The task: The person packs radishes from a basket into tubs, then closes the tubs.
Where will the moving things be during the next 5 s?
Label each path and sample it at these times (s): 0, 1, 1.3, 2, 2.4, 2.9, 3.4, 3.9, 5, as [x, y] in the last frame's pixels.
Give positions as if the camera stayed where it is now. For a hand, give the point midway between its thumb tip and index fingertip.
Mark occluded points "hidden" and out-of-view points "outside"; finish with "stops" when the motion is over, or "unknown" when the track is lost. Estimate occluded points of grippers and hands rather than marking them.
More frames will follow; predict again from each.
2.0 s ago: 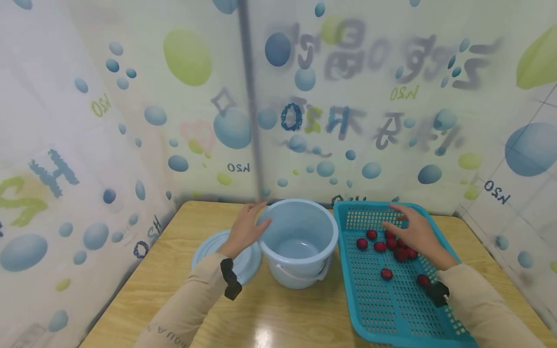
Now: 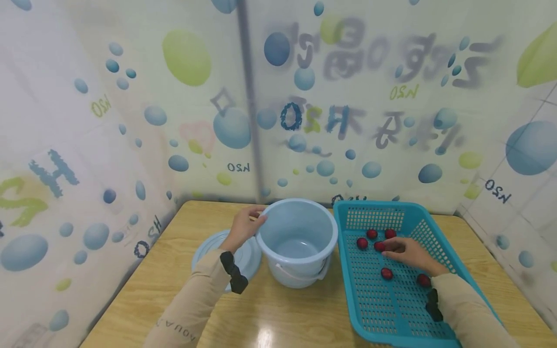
red radish: [386, 274] [387, 274] [386, 274] [384, 264] [382, 250] [377, 229] [351, 211] [317, 214] [300, 219]
right hand: [379, 250] [377, 271] [379, 274] [376, 264] [376, 249] [370, 227] [344, 210] [310, 213] [293, 216]

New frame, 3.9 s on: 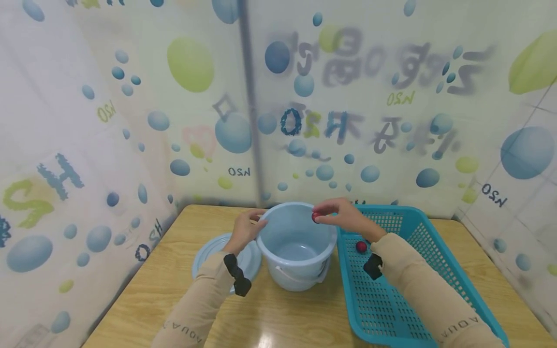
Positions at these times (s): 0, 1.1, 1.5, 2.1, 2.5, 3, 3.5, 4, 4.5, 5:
red radish: [316, 217] [300, 222] [276, 253] stops
right hand: [309, 215] [293, 219] [294, 220] [306, 212] [334, 207] [370, 215] [387, 228] [392, 243] [394, 251] [396, 255]

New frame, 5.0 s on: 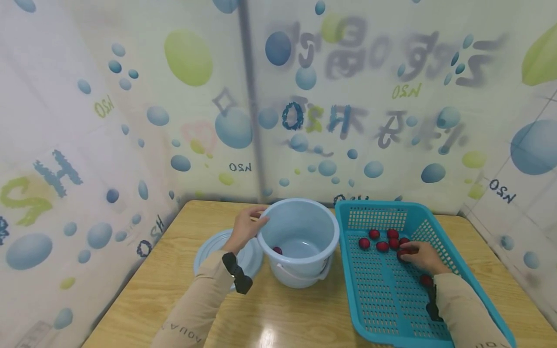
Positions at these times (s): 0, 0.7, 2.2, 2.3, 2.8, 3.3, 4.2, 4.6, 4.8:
red radish: [404, 254] [404, 257] [384, 221] [381, 219] [363, 202] [335, 197] [310, 207] [310, 210] [310, 211]
right hand: [400, 253] [398, 258] [378, 218] [375, 215] [357, 199] [328, 196] [301, 207] [302, 210] [301, 212]

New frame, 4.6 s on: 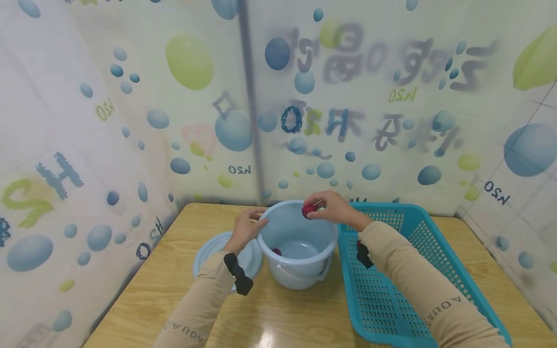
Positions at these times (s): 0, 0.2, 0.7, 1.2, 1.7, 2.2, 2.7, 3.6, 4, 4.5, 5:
red radish: [309, 211] [309, 213] [301, 227] [293, 241] [284, 256] stops
right hand: [301, 211] [301, 213] [301, 214] [308, 208] [329, 200] [357, 207] [374, 223] [377, 244] [377, 245] [378, 249] [377, 251]

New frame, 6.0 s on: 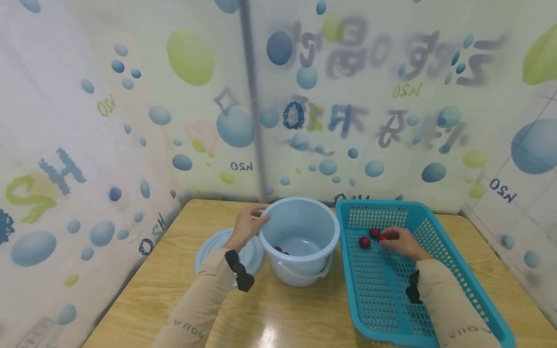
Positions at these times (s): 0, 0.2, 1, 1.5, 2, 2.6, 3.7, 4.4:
red radish: [383, 239] [382, 231] [368, 207] [355, 199] [326, 202] [312, 205] hidden [305, 253]
right hand: [377, 239] [376, 232] [362, 207] [348, 198] [319, 201] [304, 204] [307, 207] [349, 199]

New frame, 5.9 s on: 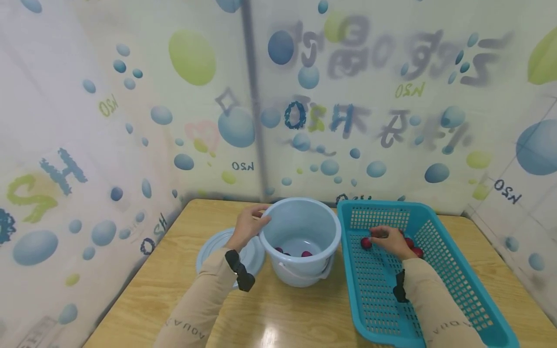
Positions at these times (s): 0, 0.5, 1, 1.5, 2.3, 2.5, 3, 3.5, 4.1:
red radish: [366, 243] [367, 243] [367, 244] [369, 237] [359, 218] [355, 216] [339, 210] [322, 210] [312, 210]
right hand: [366, 236] [364, 242] [364, 244] [365, 236] [353, 217] [349, 214] [334, 209] [316, 208] [306, 209]

